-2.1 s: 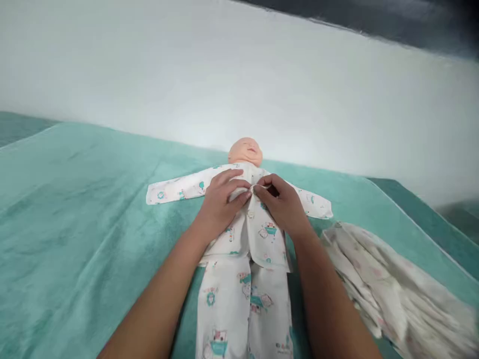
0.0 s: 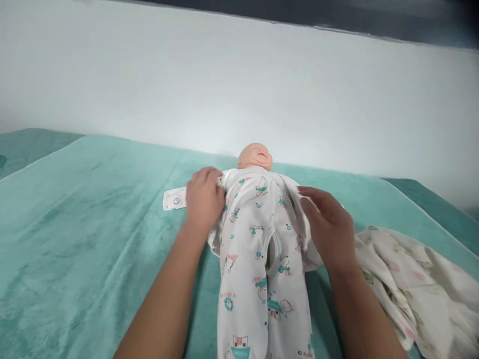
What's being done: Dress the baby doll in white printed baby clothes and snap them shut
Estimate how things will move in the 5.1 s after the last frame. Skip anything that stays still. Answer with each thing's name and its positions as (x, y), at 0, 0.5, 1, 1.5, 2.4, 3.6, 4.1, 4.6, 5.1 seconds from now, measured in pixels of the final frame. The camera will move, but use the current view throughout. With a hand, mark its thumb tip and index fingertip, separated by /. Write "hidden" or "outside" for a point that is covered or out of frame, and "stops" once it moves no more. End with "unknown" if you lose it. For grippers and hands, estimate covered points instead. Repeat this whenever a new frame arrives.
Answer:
baby doll: (258, 199) (251, 202) (272, 202) (260, 204) (249, 194) (237, 199) (244, 189) stops
white baby shirt with teal print: (223, 214) (215, 212) (225, 213) (219, 211) (304, 223) (310, 227) stops
white baby pants with teal print: (262, 269) (262, 269) (262, 269) (262, 269) (262, 269) (262, 269) (253, 280) (256, 285) (256, 300)
left hand: (214, 186)/(221, 178) (209, 181)/(215, 177) (203, 184)/(213, 180) (206, 186)/(209, 174) (296, 196)/(294, 193) (268, 177)/(266, 171) (252, 194)/(243, 191) (236, 235)/(226, 228) (233, 278)/(223, 259)
right hand: (307, 201)/(301, 193) (221, 194)/(225, 186) (248, 169)/(249, 160) (233, 174)/(230, 169) (305, 192)/(299, 179) (301, 183)/(297, 172) (262, 200)/(269, 190) (278, 230)/(290, 237) (287, 275)/(291, 274)

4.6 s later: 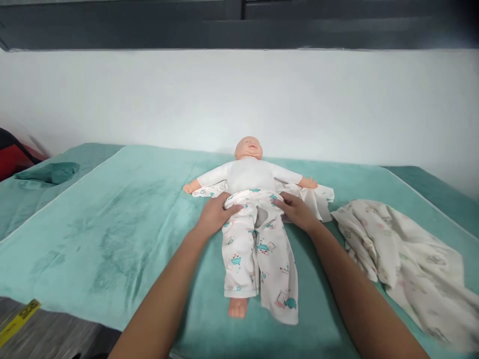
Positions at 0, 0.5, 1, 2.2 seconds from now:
baby doll: (251, 182) (251, 182) (251, 182) (259, 190)
white baby pants with teal print: (258, 244) (258, 251) (261, 281) (204, 274)
left hand: (241, 206)/(234, 204) (239, 229)/(233, 220) (255, 328)/(246, 255) (245, 202)/(248, 199)
right hand: (273, 203)/(283, 210) (278, 230)/(282, 231) (281, 320)/(280, 265) (245, 157)/(250, 164)

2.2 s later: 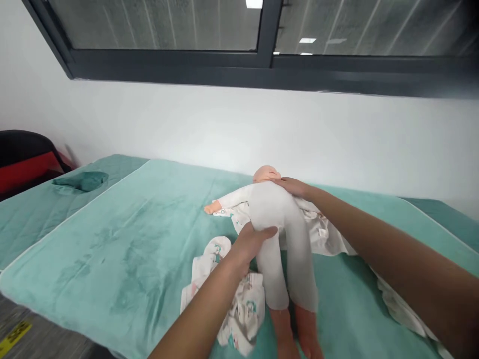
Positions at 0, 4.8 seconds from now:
baby doll: (274, 209) (190, 188)
white baby shirt with pale print: (400, 307) (388, 291)
left hand: (279, 225)/(277, 222) (331, 238)/(349, 248)
right hand: (270, 179)/(272, 185) (400, 259)/(389, 247)

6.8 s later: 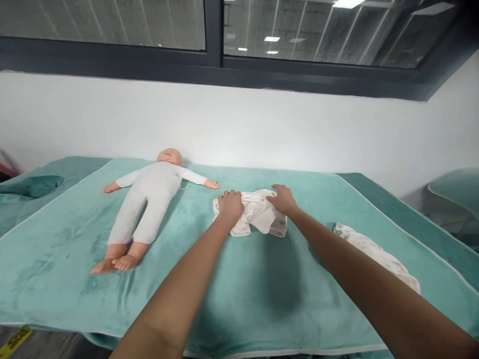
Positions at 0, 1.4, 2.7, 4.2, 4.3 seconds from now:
white baby shirt with pale print: (256, 211) (253, 239) (242, 209) (226, 204) (226, 204)
left hand: (238, 202)/(241, 201) (188, 196)/(194, 192) (233, 196)/(230, 189) (227, 225)/(227, 213) (220, 225)/(221, 212)
right hand: (268, 196)/(271, 188) (323, 190)/(307, 184) (255, 194)/(258, 188) (234, 208)/(232, 200) (231, 203)/(230, 196)

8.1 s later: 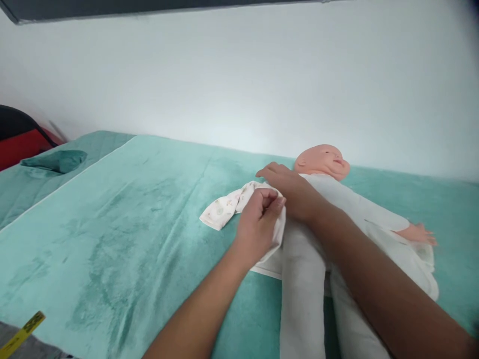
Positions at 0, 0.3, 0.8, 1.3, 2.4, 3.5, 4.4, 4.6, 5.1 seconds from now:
baby doll: (322, 224) (327, 219) (325, 215) (310, 214) (291, 214) hidden (309, 248) stops
white baby shirt with pale print: (266, 229) (269, 235) (272, 236) (286, 254) (360, 253) outside (294, 231) (318, 243) (318, 243)
left hand: (280, 197)/(278, 203) (288, 208)/(288, 203) (299, 178)/(304, 173) (347, 202)/(361, 204) (347, 200)/(352, 193) unknown

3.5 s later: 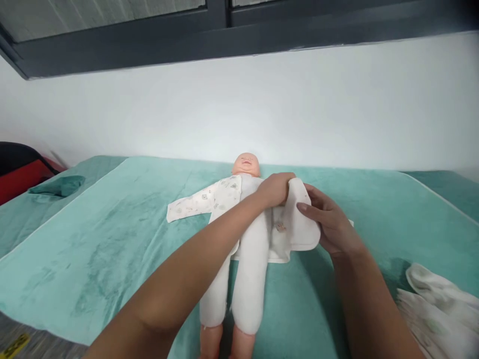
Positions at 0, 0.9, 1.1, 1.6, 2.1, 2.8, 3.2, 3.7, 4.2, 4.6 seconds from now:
white baby shirt with pale print: (288, 224) (223, 222) (237, 229) (237, 229) (237, 229) (237, 229) (237, 229) (237, 229) (237, 229) hidden
white baby pants with pale print: (438, 314) (438, 314) (438, 314) (446, 319) (397, 317) (311, 312) (306, 317) outside hidden hidden
right hand: (295, 204)/(289, 188) (252, 255)/(260, 246) (264, 291)/(271, 292) outside outside (348, 307)/(352, 278) (287, 286)/(283, 270) outside unknown

